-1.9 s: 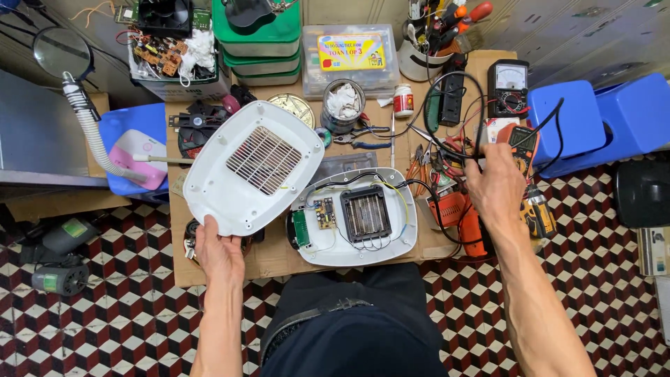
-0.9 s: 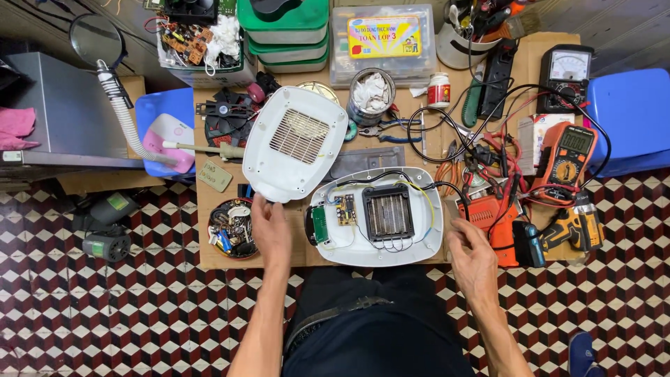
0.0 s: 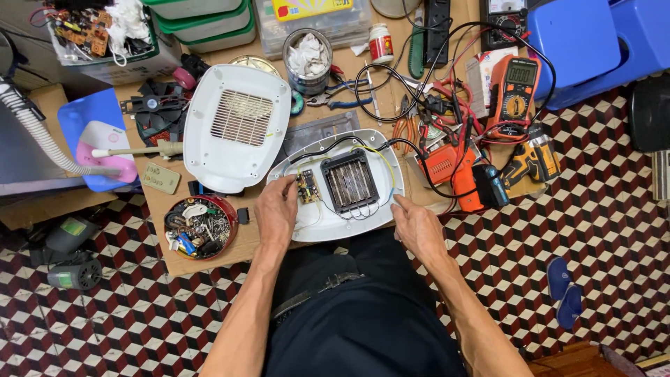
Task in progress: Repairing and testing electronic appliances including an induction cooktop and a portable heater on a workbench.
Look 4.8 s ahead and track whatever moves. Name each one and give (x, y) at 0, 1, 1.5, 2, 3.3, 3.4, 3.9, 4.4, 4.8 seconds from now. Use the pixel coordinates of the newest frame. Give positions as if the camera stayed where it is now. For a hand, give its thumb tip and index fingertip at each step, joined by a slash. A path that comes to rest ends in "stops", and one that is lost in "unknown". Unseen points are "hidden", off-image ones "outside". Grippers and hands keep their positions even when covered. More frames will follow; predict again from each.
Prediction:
left hand: (294, 184)/(291, 176) (393, 164)/(393, 183) (362, 145)/(359, 139) (360, 157)/(360, 147) (285, 177)/(277, 163) (286, 178)/(278, 165) (295, 174)/(288, 170) (293, 178)/(294, 176) (295, 180)/(295, 178)
right hand: (396, 205)/(398, 194) (408, 177)/(409, 173) (380, 160)/(381, 148) (383, 167)/(382, 158) (370, 206)/(369, 191) (367, 210)/(365, 195) (386, 208)/(385, 197) stops

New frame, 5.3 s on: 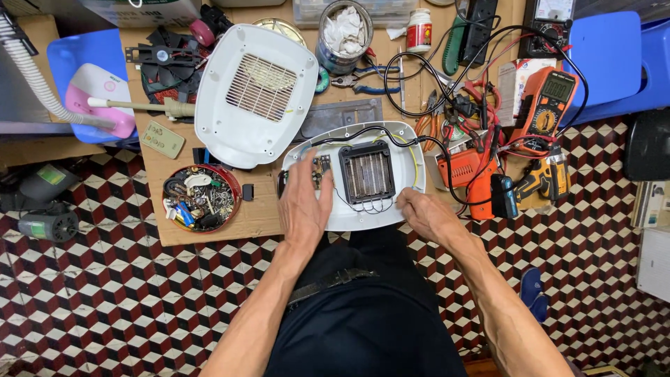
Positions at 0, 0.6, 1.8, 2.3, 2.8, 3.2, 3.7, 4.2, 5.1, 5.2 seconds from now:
white appliance body with circuit boards: (353, 176) (351, 176) (352, 176) (352, 176) (353, 173) (361, 179) (373, 179) (386, 178) stops
black and teal cordless screwdriver: (504, 196) (504, 196) (504, 196) (504, 196) (504, 196) (504, 196) (518, 181) (546, 196) stops
left hand: (331, 177)/(320, 159) (390, 205)/(385, 208) (388, 203)/(387, 206) (385, 205)/(385, 204) (384, 204)/(384, 205) (390, 198)/(384, 204) (354, 196)/(338, 183) (404, 208)/(400, 204) (475, 199)/(466, 186) (477, 196)/(470, 185)
right hand: (405, 206)/(406, 208) (416, 200)/(408, 187) (419, 204)/(398, 197) (416, 203)/(396, 195) (417, 203)/(398, 197) (512, 192)/(496, 201) (542, 173)/(526, 172) (501, 211)/(504, 201) (479, 208)/(502, 185) (484, 212)/(510, 184)

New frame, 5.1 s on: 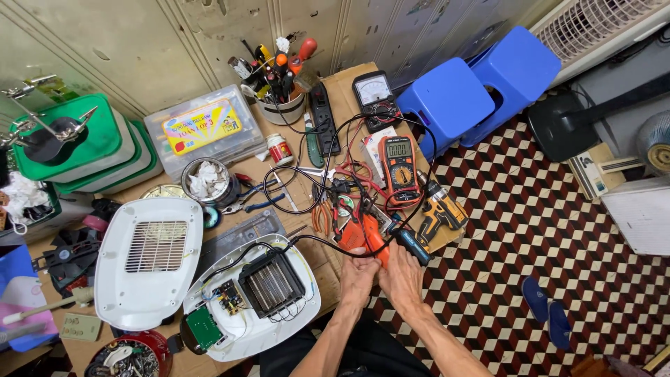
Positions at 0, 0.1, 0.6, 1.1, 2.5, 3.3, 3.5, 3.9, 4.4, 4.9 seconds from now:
black power cord: (325, 188) (325, 188) (325, 204) (325, 211) (323, 183) stops
orange soldering gun: (362, 236) (362, 237) (392, 278) (434, 283) (398, 204) (403, 215) (403, 216) (401, 216) (397, 218) (417, 224)
left hand: (378, 261)/(368, 251) (377, 258)/(369, 250) (340, 227)/(342, 226) (333, 230)/(338, 240) (369, 264)/(365, 247) (370, 275)/(363, 252) (368, 275)/(361, 252) (332, 291)/(327, 279) (320, 289)/(316, 278) (329, 285)/(325, 274)
right hand: (384, 268)/(391, 241) (387, 271)/(393, 239) (432, 299)/(415, 258) (433, 321)/(449, 294) (391, 224)/(404, 230) (392, 233)/(401, 238) (392, 233)/(400, 238) (391, 232)/(401, 236) (389, 234)/(401, 241) (411, 238)/(419, 234)

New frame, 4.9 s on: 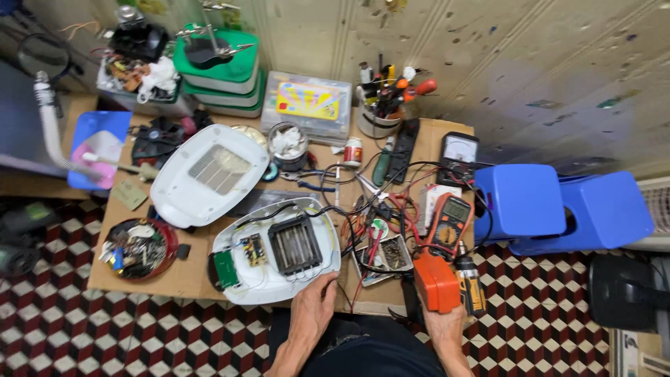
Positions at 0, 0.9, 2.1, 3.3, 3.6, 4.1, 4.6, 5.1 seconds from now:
orange soldering gun: (438, 284) (408, 257) (412, 264) stops
blue and green solder spool: hidden hidden hidden hidden (229, 187) (196, 211) (176, 257) (178, 259)
left hand: (333, 284)/(334, 273) (207, 281)/(205, 272) (236, 206)/(230, 200) (233, 177)/(229, 185) (211, 184)/(210, 195) (189, 206)/(192, 213) (222, 271)/(232, 265) (166, 235)/(181, 237)
right hand: (422, 294)/(430, 296) (414, 274)/(429, 247) (386, 347)/(411, 329) (279, 231)/(280, 226) (214, 208)/(220, 199) (236, 227)/(233, 232) (240, 270)/(240, 282) (345, 263)/(337, 271)

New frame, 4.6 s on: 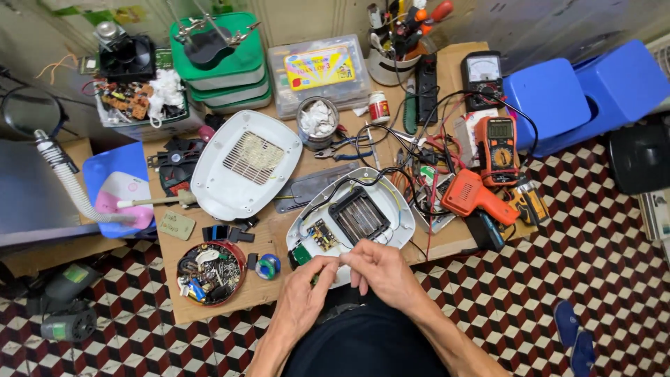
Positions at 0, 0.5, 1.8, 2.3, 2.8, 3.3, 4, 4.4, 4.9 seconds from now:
orange soldering gun: (474, 197) (474, 197) (467, 190) (509, 225) (469, 256) (445, 256) (444, 261) (439, 256) (437, 248)
blue and green solder spool: (268, 266) (274, 267) (326, 252) stops
left hand: (330, 263)/(333, 254) (274, 248)/(283, 245) (377, 245)/(377, 243) (383, 240)/(379, 238) (386, 227)/(383, 228) (386, 234)/(382, 234) (382, 234)/(375, 234) stops
right hand: (346, 256)/(347, 267) (432, 215)/(425, 225) (479, 207)/(484, 180) (481, 244)/(482, 236) (440, 271)/(441, 267) (426, 266)/(430, 270) (426, 273)/(430, 278) (422, 267)/(427, 276) (421, 262)/(425, 276)

